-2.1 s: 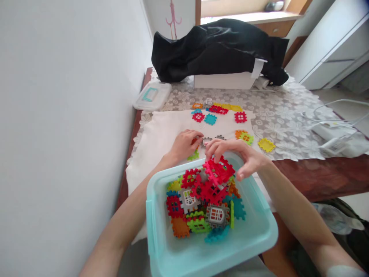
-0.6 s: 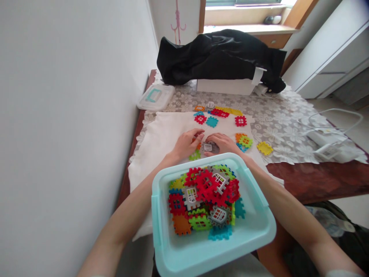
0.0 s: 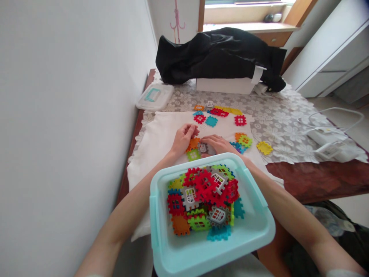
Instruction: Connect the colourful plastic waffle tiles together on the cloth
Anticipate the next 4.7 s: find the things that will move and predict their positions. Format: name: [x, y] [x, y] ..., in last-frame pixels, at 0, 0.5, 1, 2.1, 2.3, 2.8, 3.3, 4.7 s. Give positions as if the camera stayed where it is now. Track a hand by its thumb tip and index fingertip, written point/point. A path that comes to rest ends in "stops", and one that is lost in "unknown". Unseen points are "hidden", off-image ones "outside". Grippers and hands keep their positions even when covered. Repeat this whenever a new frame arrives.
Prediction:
lime green waffle tile: [193, 155] [195, 156] [197, 157] [200, 146] [200, 146] [201, 145] [201, 148] [222, 139]
orange waffle tile: [192, 145] [186, 151] [188, 156] stops
orange waffle tile: [196, 142] [193, 147] [196, 152] hidden hidden [206, 147] [206, 150] hidden
blue waffle tile: hidden [190, 143] [193, 143] [195, 142] [195, 142] [196, 142] [196, 145] [198, 145]
left hand: [196, 125]/[196, 130] [189, 124]/[181, 136] [197, 130]/[186, 142] [198, 131]/[187, 142] [199, 132]/[187, 143] [200, 133]/[188, 143] [200, 134]/[190, 144] [202, 138]/[191, 147]
right hand: [202, 156]/[199, 144] [201, 160]/[193, 145] [202, 159]/[194, 148] [201, 153]/[196, 139] [202, 151]/[197, 142] [202, 152]/[198, 140] [201, 155]/[195, 143] [218, 142]/[213, 136]

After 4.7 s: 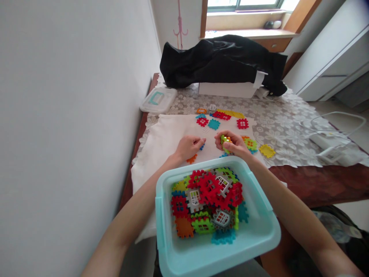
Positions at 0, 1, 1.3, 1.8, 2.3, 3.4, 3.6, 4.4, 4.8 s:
lime green waffle tile: [225, 142] [248, 150] [260, 156] [235, 177] [234, 181] stops
grey arched window tile: hidden hidden hidden [244, 174] [239, 175] [234, 169] stops
orange waffle tile: [192, 158] [192, 158] [192, 158] [192, 158] [192, 158] [192, 158] [192, 158] [192, 158] [200, 146]
orange waffle tile: hidden [246, 149] [256, 154] [241, 174] hidden [225, 167] [225, 167] [225, 167] hidden
blue waffle tile: [202, 147] [202, 148] [202, 148] [202, 148] [202, 148] [202, 148] [202, 148] [198, 147] [203, 137]
left hand: [206, 140]/[195, 149] [206, 141]/[195, 149] [206, 141]/[195, 149] [206, 140]/[195, 148] [206, 140]/[195, 149] [206, 140]/[199, 150] [206, 140]/[201, 149] [199, 133]/[193, 144] [200, 133]/[191, 144]
right hand: [223, 145]/[217, 139] [262, 154]/[239, 144] [281, 168]/[250, 150] [248, 203]/[222, 174] [251, 200]/[224, 182] [207, 152]/[205, 141] [204, 156]/[199, 146] [196, 163]/[193, 155] [204, 150]/[200, 147]

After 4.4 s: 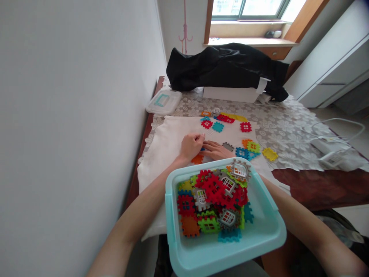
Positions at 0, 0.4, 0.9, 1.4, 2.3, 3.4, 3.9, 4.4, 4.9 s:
orange waffle tile: [198, 158] [205, 147] stops
blue waffle tile: [203, 148] [207, 138] stops
plain grey waffle tile: [228, 147] [227, 147] [226, 147] [225, 147] [223, 151] [220, 146] [218, 147] [217, 146] hidden
teal waffle tile: [249, 155] [249, 155] [249, 155] hidden hidden hidden [214, 153] [214, 151] [215, 150]
left hand: [204, 135]/[198, 146] [205, 135]/[196, 145] [207, 137]/[198, 146] [207, 137]/[199, 147] [210, 138]/[199, 147] [210, 139]/[199, 147] [210, 139]/[202, 150] stops
right hand: [201, 164]/[197, 156] [209, 152]/[204, 148] [208, 157]/[204, 143] [221, 156]/[216, 141] [237, 162]/[226, 147] [226, 148]/[219, 143] [216, 153]/[211, 147] [215, 158]/[210, 144] [215, 158]/[210, 146]

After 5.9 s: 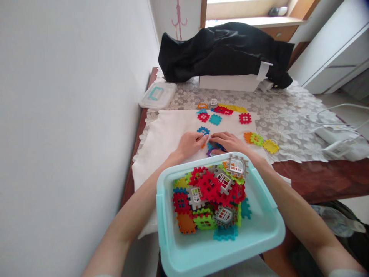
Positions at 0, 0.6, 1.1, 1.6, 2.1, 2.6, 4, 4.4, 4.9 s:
purple window tile: [213, 152] [213, 152] [213, 152] [213, 152] [213, 152] [213, 152] [211, 154] [203, 151] [203, 151]
right hand: [212, 151]/[207, 141] [212, 153]/[207, 142] [212, 154]/[207, 142] [212, 155]/[206, 141] [216, 156]/[207, 141] [215, 157]/[207, 141] [212, 159]/[204, 140] [210, 154]/[203, 143] [209, 152]/[204, 144]

